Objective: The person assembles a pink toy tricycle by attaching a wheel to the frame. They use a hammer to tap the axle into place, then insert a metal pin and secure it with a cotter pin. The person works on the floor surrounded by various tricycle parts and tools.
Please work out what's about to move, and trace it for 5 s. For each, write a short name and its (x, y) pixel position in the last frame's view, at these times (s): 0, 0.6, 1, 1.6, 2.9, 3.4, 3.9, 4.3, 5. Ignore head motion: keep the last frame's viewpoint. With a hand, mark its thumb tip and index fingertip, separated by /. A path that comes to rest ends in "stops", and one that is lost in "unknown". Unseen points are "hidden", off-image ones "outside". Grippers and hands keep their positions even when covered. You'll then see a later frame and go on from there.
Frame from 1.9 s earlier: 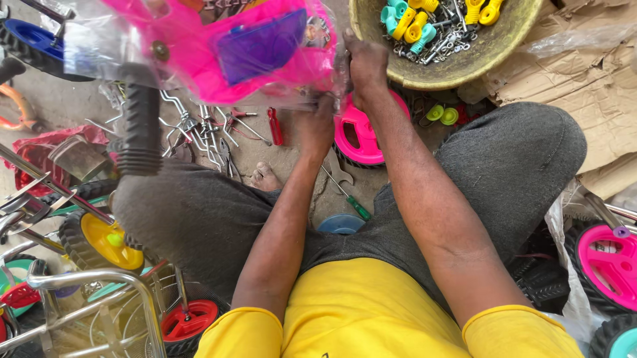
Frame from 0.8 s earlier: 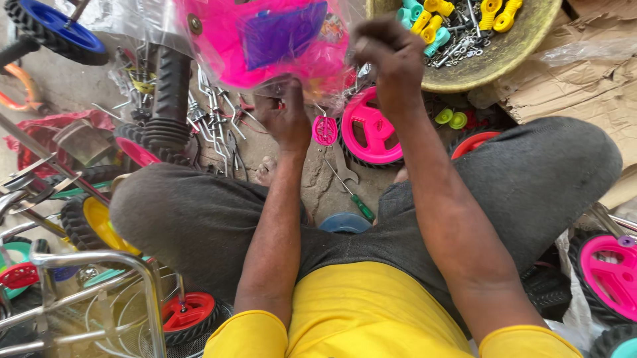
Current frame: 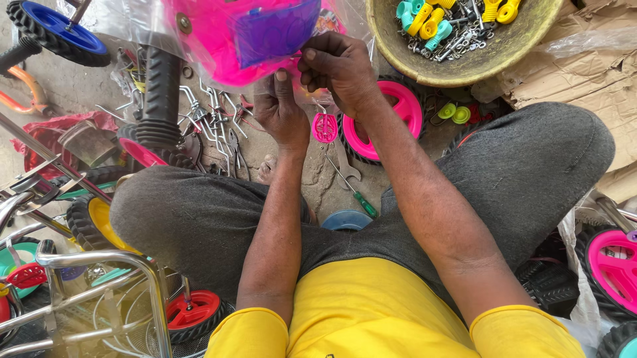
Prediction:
toy tricycle with pink plastic-wrapped front shield: (244, 40) (243, 35) (247, 36) (251, 36) (280, 26) (268, 22) (266, 34) (265, 31) (271, 26)
left hand: (281, 74)/(285, 67) (285, 70)/(296, 67) (288, 66)/(296, 65) (288, 75)/(291, 67) (299, 69)/(280, 46) (295, 65)/(293, 46) (284, 66)/(288, 57) (276, 57)/(253, 42) (274, 57)/(273, 34)
right hand: (309, 53)/(308, 53) (300, 54)/(299, 57) (308, 47)/(308, 51) (297, 51)/(305, 54) (315, 38)/(313, 30) (303, 49)/(300, 39) (290, 71)/(295, 56) (286, 62)/(293, 40) (281, 47)/(289, 35)

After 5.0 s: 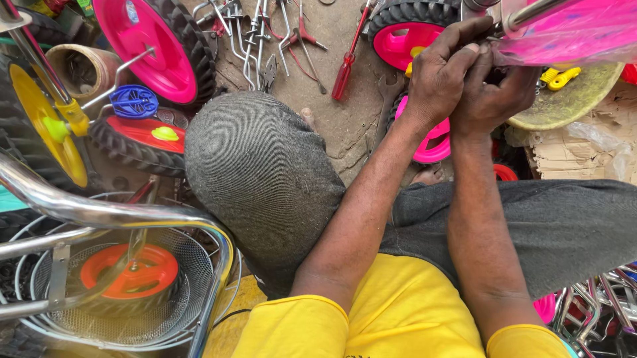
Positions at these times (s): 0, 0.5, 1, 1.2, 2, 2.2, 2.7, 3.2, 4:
toy tricycle with pink plastic-wrapped front shield: (498, 18) (500, 20) (504, 21) (505, 24) (511, 42) (515, 48) (510, 45) (503, 33) outside
left hand: (471, 49)/(482, 23) (469, 63)/(483, 27) (473, 61)/(478, 25) (476, 73)/(477, 24) (481, 86)/(494, 48) (480, 83)/(496, 49) (480, 85)/(493, 48) (490, 68)/(494, 42) (590, 31)/outside
right hand: (488, 45)/(509, 41) (488, 53)/(501, 49) (490, 56)/(507, 52) (506, 62)/(523, 56) (498, 74)/(503, 72) (498, 79)/(503, 77) (497, 78)/(504, 71) (500, 78)/(520, 71) outside

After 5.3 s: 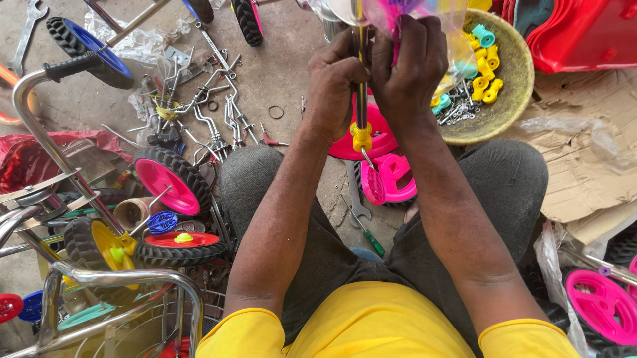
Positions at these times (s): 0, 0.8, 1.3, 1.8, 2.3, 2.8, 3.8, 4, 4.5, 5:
toy tricycle with pink plastic-wrapped front shield: (363, 22) (365, 7) (351, 8) (356, 20) (359, 14) (389, 5) (479, 66) (479, 71) (475, 85) (474, 79)
left hand: (365, 72)/(377, 38) (367, 71)/(379, 38) (338, 45)/(353, 46) (344, 43)/(351, 46) (342, 44)/(332, 50) (376, 50)/(407, 62) (463, 107)/(449, 125) (459, 113)/(443, 131) (459, 119)/(449, 119) (458, 109)/(442, 120)
right hand: (385, 32)/(400, 21) (386, 31)/(401, 23) (372, 47)/(383, 33) (366, 43)/(376, 27) (372, 31)/(382, 21) (403, 28)/(413, 16) (474, 106)/(473, 114) (476, 108)/(474, 113) (478, 124)/(471, 127) (476, 113)/(469, 122)

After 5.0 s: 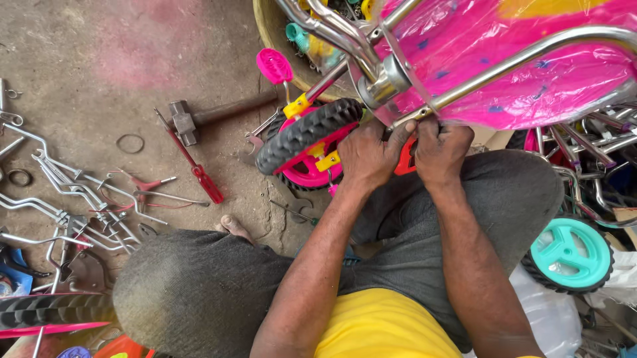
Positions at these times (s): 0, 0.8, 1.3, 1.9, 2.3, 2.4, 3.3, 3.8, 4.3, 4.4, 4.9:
toy tricycle with pink plastic-wrapped front shield: (413, 70) (412, 56) (418, 53) (394, 49) (378, 46) (372, 43) (377, 55) (400, 49) (404, 45) (399, 46) (375, 78)
left hand: (415, 122)/(389, 123) (411, 111)/(381, 123) (411, 103)/(385, 131) (379, 113)/(368, 136) (373, 110)/(365, 132) (371, 110)/(365, 129) (369, 110)/(374, 91) (397, 96)/(386, 123) (387, 96)/(389, 109) (374, 96)/(383, 111) (343, 109)/(370, 114)
right hand: (428, 113)/(421, 121) (429, 97)/(417, 122) (439, 94)/(432, 108) (436, 99)/(445, 91) (406, 107)/(411, 104) (406, 107)/(410, 103) (404, 108)/(403, 110) (439, 91)/(429, 108) (450, 92)/(458, 88) (447, 94)/(460, 84) (431, 108)/(457, 87)

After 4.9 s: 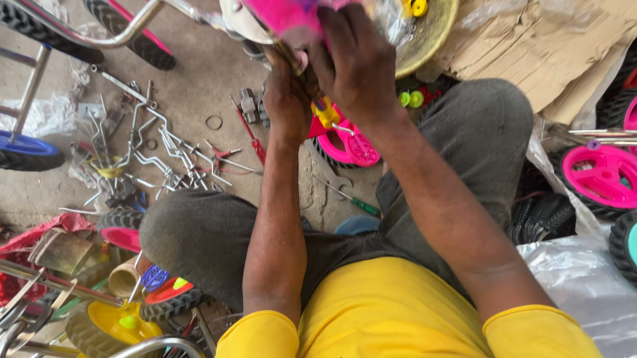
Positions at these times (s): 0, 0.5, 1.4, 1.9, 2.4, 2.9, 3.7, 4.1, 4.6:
toy tricycle with pink plastic-wrapped front shield: (267, 20) (271, 27) (274, 16) (271, 4) outside (365, 8) (367, 13) (377, 11) (374, 6)
left hand: (273, 60)/(304, 63) (278, 57)/(302, 36) (278, 55)/(306, 40) (279, 57)/(297, 35) (308, 45)/(333, 41) (367, 56)/(373, 90) (367, 49)/(368, 82) (364, 50)/(365, 71) (362, 49)/(361, 82)
right hand: (315, 37)/(322, 9) (310, 34)/(319, 3) (316, 31)/(328, 13) (309, 30)/(322, 9) (339, 43)/(337, 23) (382, 54)/(381, 57) (380, 63)/(377, 59) (385, 57)/(382, 66) (381, 47)/(381, 51)

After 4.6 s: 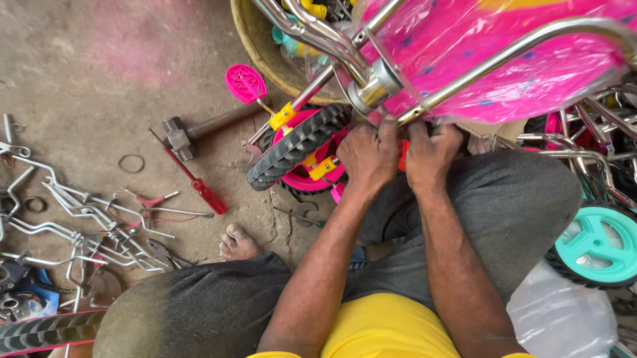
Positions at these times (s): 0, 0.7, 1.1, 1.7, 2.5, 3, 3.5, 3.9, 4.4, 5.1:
toy tricycle with pink plastic-wrapped front shield: (403, 70) (407, 75) (411, 78) (401, 66) (410, 62) (416, 72) (411, 79) (409, 82) (313, 109) (204, 148)
left hand: (392, 116)/(379, 143) (394, 118)/(383, 142) (399, 119)/(388, 145) (392, 134)/(385, 113) (409, 107)/(404, 102) (407, 113)/(404, 102) (396, 117)/(398, 105) (396, 114)/(396, 105) (301, 145)/(296, 138) (251, 163)/(239, 144)
right hand: (412, 116)/(410, 119) (420, 131)/(416, 127) (434, 126)/(423, 120) (413, 120)/(411, 114) (422, 115)/(427, 107) (431, 117)/(434, 110) (426, 119)/(431, 119) (423, 120)/(430, 120) (347, 176)/(354, 159) (326, 190)/(326, 171)

